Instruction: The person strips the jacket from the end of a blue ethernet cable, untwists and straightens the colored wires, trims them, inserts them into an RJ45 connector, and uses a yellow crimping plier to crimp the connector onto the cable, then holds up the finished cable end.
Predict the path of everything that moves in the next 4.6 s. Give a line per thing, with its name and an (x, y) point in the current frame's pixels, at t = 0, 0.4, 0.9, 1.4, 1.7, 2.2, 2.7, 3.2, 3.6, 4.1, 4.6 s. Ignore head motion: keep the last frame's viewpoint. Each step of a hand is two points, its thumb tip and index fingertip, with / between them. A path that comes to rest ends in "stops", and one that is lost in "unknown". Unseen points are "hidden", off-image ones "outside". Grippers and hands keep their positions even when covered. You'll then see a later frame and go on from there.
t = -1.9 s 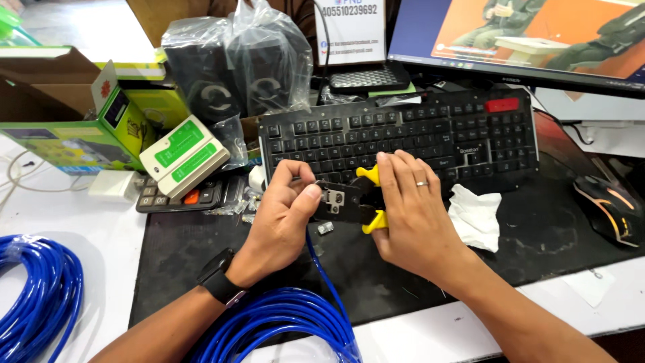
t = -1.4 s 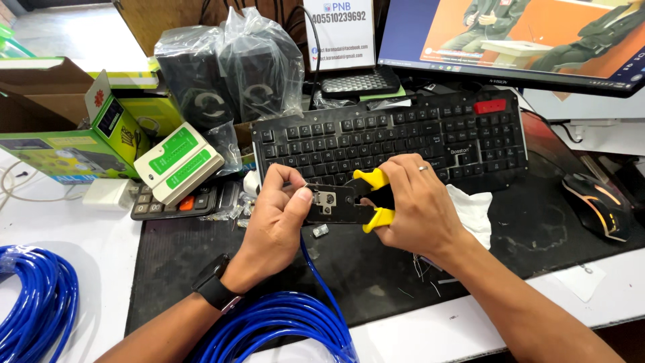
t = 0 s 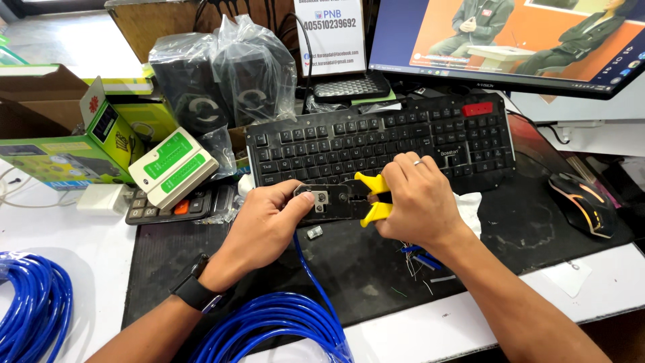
yellow-handled crimping plier: (363, 200) (362, 200) (363, 204) (362, 196) (362, 191) (384, 213) (394, 231) (389, 239) (389, 240) (385, 241) (388, 236)
coiled blue ethernet cable: (279, 317) (279, 317) (278, 319) (277, 316) (276, 313) (271, 302) (268, 298) (269, 302) (269, 302) (264, 300) (261, 297)
left hand: (309, 195)/(312, 207) (309, 196)/(306, 208) (308, 197)/(304, 213) (296, 177)/(306, 206) (292, 177)/(313, 201) (270, 158)/(278, 137) (245, 147)/(265, 126) (258, 158)/(277, 135) (254, 150)/(270, 132) (237, 135)/(257, 124) (203, 126)/(218, 109)
right hand: (376, 199)/(393, 190) (375, 199)/(389, 187) (379, 212)/(391, 195) (368, 214)/(381, 184) (356, 217)/(365, 163) (390, 242)/(373, 186) (411, 259)/(391, 205) (412, 264)/(386, 209) (413, 278)/(390, 216) (407, 285)/(387, 210) (333, 287)/(334, 251)

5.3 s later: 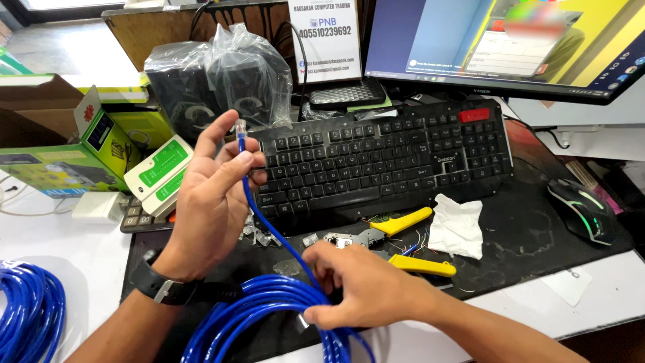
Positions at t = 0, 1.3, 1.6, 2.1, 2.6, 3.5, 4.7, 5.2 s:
yellow-handled crimping plier: (381, 244) (381, 244) (381, 244) (381, 244) (381, 244) (379, 251) (361, 190) (353, 203)
coiled blue ethernet cable: (267, 300) (263, 288) (223, 302) (228, 319) (198, 301) (176, 280) (169, 290) (170, 286)
left hand: (242, 158)/(234, 114) (260, 240)/(301, 212) (230, 259)/(281, 259) (224, 281)/(248, 274) (342, 236)/(339, 251) (330, 225)/(342, 206) (332, 210)/(338, 192) (333, 216)/(344, 194)
right hand: (309, 320)/(305, 269) (375, 255)/(358, 236) (366, 277)/(365, 274) (354, 244)/(354, 232) (351, 239)/(349, 213) (413, 289)/(386, 220) (420, 197)/(367, 196) (381, 243)/(350, 199)

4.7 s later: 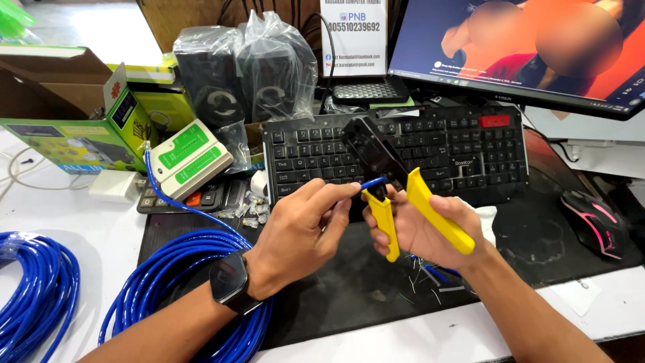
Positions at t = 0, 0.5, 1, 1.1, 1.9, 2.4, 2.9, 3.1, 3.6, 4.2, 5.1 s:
yellow-handled crimping plier: (397, 184) (383, 197) (369, 206) (364, 209) (363, 210) (362, 210) (364, 213) (366, 219) (366, 231) (374, 275) (352, 290)
left hand: (348, 205)/(355, 188) (349, 211)/(362, 190) (350, 211)/(351, 198) (348, 211)/(347, 203) (342, 212)/(348, 205) (344, 210)/(351, 200) (337, 216)/(342, 210) (333, 226)/(347, 221) (335, 246)/(347, 229) (341, 185)/(338, 186) (353, 227)/(363, 220)
right hand: (437, 198)/(383, 194) (395, 241)/(364, 196) (357, 258)/(363, 188) (356, 264)/(361, 190) (355, 263)/(353, 195) (357, 253)/(353, 195) (360, 250)/(361, 192) (373, 253)/(373, 189) (380, 261)/(371, 199) (411, 302)/(363, 244) (389, 217)/(381, 220)

